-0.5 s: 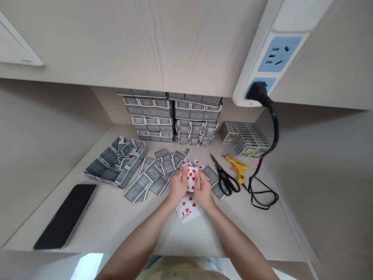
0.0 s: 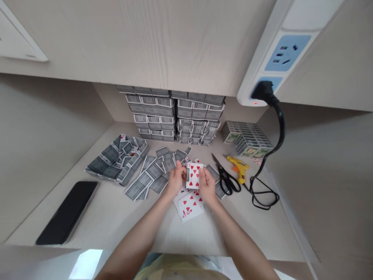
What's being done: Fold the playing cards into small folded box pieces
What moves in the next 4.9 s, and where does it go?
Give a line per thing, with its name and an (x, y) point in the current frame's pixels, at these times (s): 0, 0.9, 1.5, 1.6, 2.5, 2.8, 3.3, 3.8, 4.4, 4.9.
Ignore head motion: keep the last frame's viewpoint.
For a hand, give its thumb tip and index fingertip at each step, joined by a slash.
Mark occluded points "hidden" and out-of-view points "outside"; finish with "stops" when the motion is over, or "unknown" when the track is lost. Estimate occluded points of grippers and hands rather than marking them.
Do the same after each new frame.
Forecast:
left hand: (179, 162)/(186, 179) (189, 168)/(189, 167) (188, 169)/(189, 168) (188, 169)/(189, 165) (189, 170)/(188, 162) (189, 170)/(189, 164) (190, 170)/(191, 167) (189, 171)/(189, 169) (190, 170)/(190, 168) (188, 173)/(190, 172)
right hand: (200, 171)/(196, 173) (201, 171)/(198, 167) (200, 170)/(197, 166) (200, 170)/(196, 165) (199, 170)/(196, 167) (199, 171)/(197, 168) (201, 171)/(198, 169) (199, 172)/(198, 169) (199, 172)/(198, 170) (198, 173)/(196, 171)

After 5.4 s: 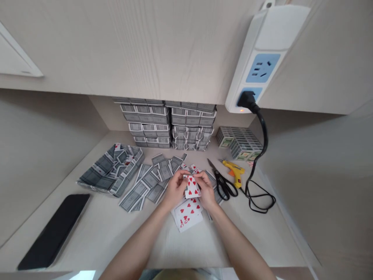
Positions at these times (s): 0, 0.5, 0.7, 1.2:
left hand: (187, 180)/(189, 176) (185, 180)/(188, 181) (186, 184)/(191, 185) (188, 180)/(189, 177)

